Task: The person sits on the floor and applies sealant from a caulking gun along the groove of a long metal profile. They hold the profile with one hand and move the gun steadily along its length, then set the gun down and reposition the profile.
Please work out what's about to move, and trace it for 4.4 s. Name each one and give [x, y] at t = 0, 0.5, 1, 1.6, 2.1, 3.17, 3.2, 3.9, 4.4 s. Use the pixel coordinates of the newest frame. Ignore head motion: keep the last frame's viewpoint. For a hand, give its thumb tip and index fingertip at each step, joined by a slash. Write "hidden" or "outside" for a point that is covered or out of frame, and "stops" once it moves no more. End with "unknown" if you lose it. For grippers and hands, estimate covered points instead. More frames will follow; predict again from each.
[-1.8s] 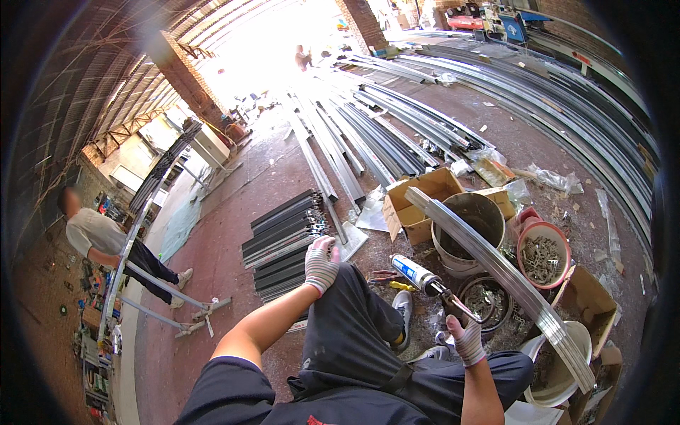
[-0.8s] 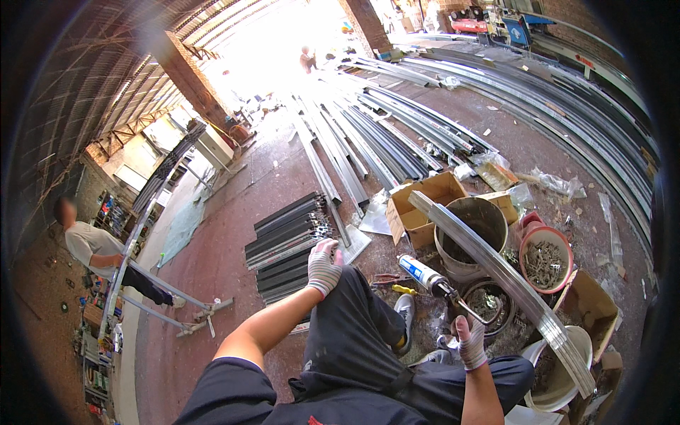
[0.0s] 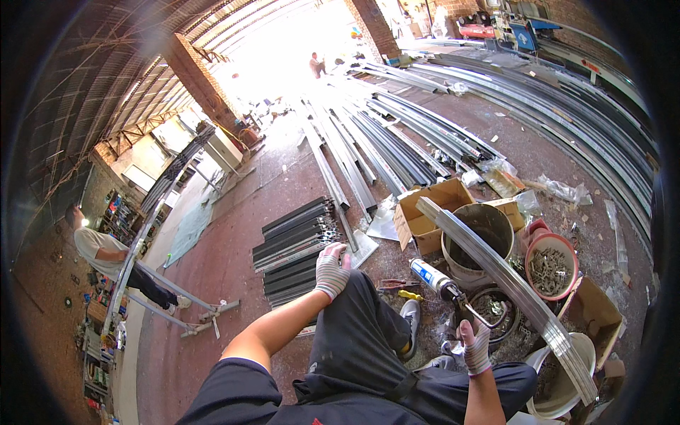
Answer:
caulking gun with white and blue sealant cartridge: [445, 287] [448, 286] [447, 287] [448, 286] [448, 285] [481, 299] [483, 297] [475, 273] [453, 264]
left hand: [346, 257]/[344, 247] [347, 257]/[344, 247] [347, 257]/[344, 247] [348, 256]/[345, 246] [356, 254]/[355, 247] [486, 262]/[470, 248] [488, 261]/[475, 250] [480, 235]/[481, 239] [455, 231]/[453, 233]
right hand: [461, 322]/[463, 303] [464, 320]/[464, 310] [468, 321]/[461, 326] [468, 322]/[463, 330] [467, 323]/[462, 326] [474, 353]/[490, 336] [474, 355]/[492, 337] [473, 326]/[487, 296] [447, 304]/[461, 293]

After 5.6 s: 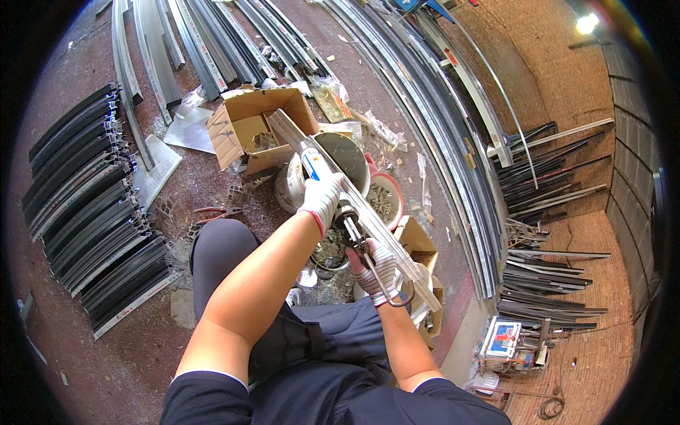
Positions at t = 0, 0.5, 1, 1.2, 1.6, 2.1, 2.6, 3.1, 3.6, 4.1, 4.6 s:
left hand: [342, 176]/[330, 179] [346, 175]/[329, 179] [341, 176]/[327, 179] [342, 176]/[328, 179] [343, 178]/[332, 181] [342, 177]/[337, 180] [350, 174]/[341, 179] [354, 184]/[347, 189] [341, 181]/[334, 186] stops
right hand: [348, 253]/[359, 246] [352, 254]/[361, 234] [348, 253]/[359, 252] [347, 254]/[359, 239] [348, 253]/[362, 248] [348, 250]/[362, 244] [352, 251]/[364, 245] [363, 256]/[377, 237] [359, 252]/[371, 238] stops

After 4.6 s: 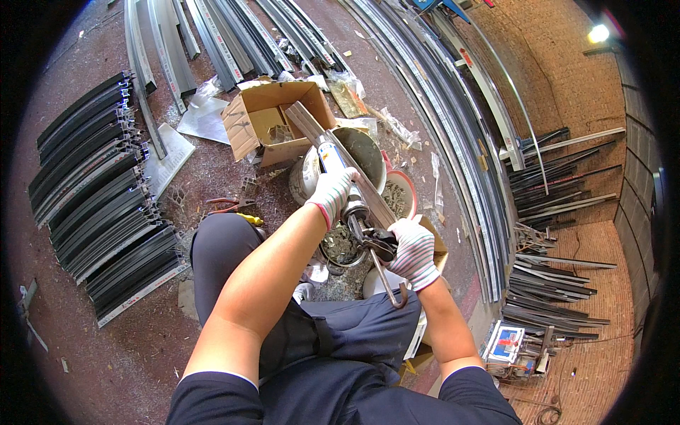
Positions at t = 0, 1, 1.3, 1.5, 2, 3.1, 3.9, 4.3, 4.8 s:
caulking gun with white and blue sealant cartridge: [352, 200] [356, 205] [358, 209] [360, 212] [364, 219] [367, 228] [374, 241] [378, 250] [381, 259]
left hand: [357, 175]/[352, 177] [361, 181]/[356, 185] [364, 186]/[356, 189] [366, 189]/[357, 192] [371, 197]/[363, 199] [374, 206]/[362, 208] [383, 220]/[365, 219] [385, 230]/[371, 228] [388, 239]/[369, 234]
right hand: [375, 248]/[391, 235] [375, 251]/[394, 246] [376, 254]/[393, 250] [378, 257]/[394, 254] [377, 267]/[394, 264] [376, 279]/[390, 267] [381, 291]/[396, 285] [383, 298]/[400, 292] [385, 306]/[401, 300]

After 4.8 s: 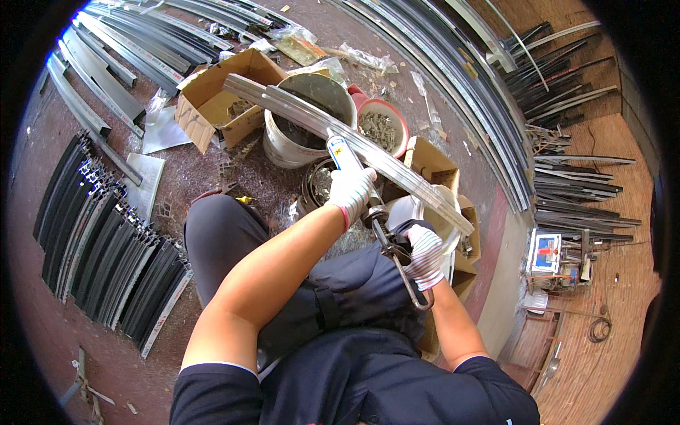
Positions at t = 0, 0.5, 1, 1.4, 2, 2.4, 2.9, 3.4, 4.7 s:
caulking gun with white and blue sealant cartridge: [371, 198] [375, 208] [379, 211] [383, 217] [386, 210] [385, 208] [387, 210] [394, 218] [400, 229]
left hand: [372, 174]/[353, 175] [377, 181]/[359, 180] [383, 189]/[365, 186] [388, 193]/[370, 189] [390, 191]/[379, 193] [391, 189]/[382, 191] [394, 192]/[384, 193] [399, 197]/[388, 197] [410, 208]/[397, 206]
right hand: [389, 249]/[405, 237] [390, 255]/[409, 247] [393, 259]/[413, 255] [396, 263]/[415, 258] [405, 260]/[422, 234] [399, 262]/[412, 242] [398, 263]/[412, 249] [404, 266]/[421, 256] [408, 276]/[421, 264]

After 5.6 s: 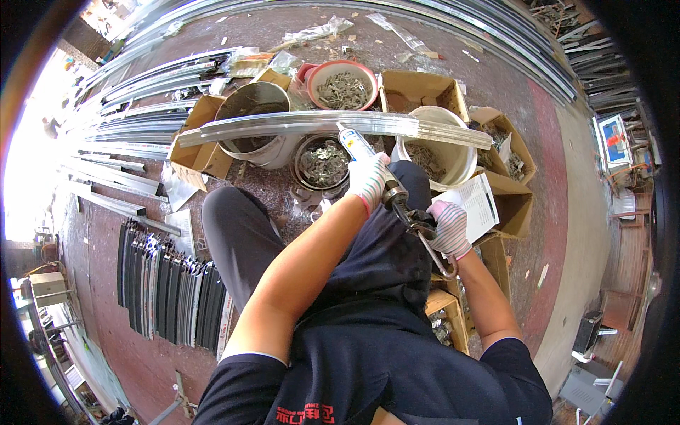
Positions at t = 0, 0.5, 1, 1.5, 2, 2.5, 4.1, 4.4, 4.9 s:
caulking gun with white and blue sealant cartridge: [388, 182] [398, 183] [403, 185] [407, 186] [409, 187] [416, 190] [435, 193] [440, 195] [446, 195]
left hand: [386, 157]/[378, 159] [398, 159]/[390, 161] [398, 161]/[389, 162] [402, 163]/[391, 163] [403, 164]/[392, 163] [413, 165]/[404, 166] [431, 168]/[421, 171] [436, 168]/[424, 169] [445, 169]/[427, 166]
right hand: [415, 227]/[430, 216] [423, 229]/[440, 219] [427, 232]/[440, 217] [430, 232]/[441, 203] [425, 235]/[445, 220] [435, 236]/[451, 223] [446, 241]/[468, 231] [451, 240]/[473, 235] [456, 241]/[478, 238]

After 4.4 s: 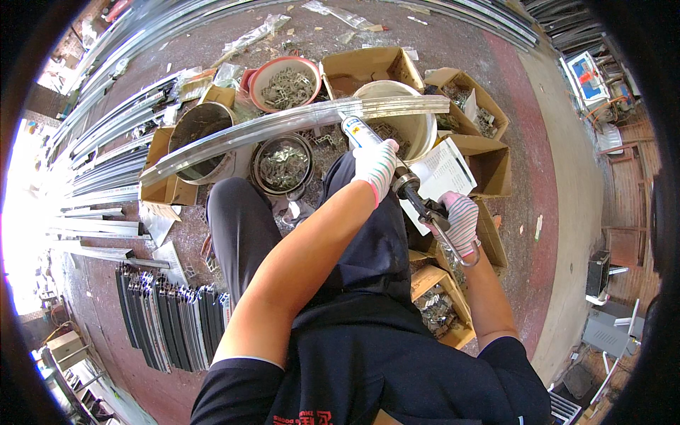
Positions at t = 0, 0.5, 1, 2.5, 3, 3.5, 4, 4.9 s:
caulking gun with white and blue sealant cartridge: [399, 173] [406, 173] [414, 173] [411, 174] [400, 180] [392, 175] [390, 176] [400, 152]
left hand: [390, 146]/[378, 149] [399, 145]/[381, 146] [408, 147]/[387, 149] [406, 145]/[386, 147] [397, 148]/[375, 151] [389, 146]/[369, 151] [387, 147]/[364, 150] [395, 133]/[373, 132]
right hand: [421, 219]/[444, 209] [426, 219]/[449, 210] [428, 220]/[455, 211] [433, 221]/[448, 194] [433, 237]/[427, 200] [427, 237]/[422, 197] [428, 234]/[420, 201] [461, 215]/[429, 215]

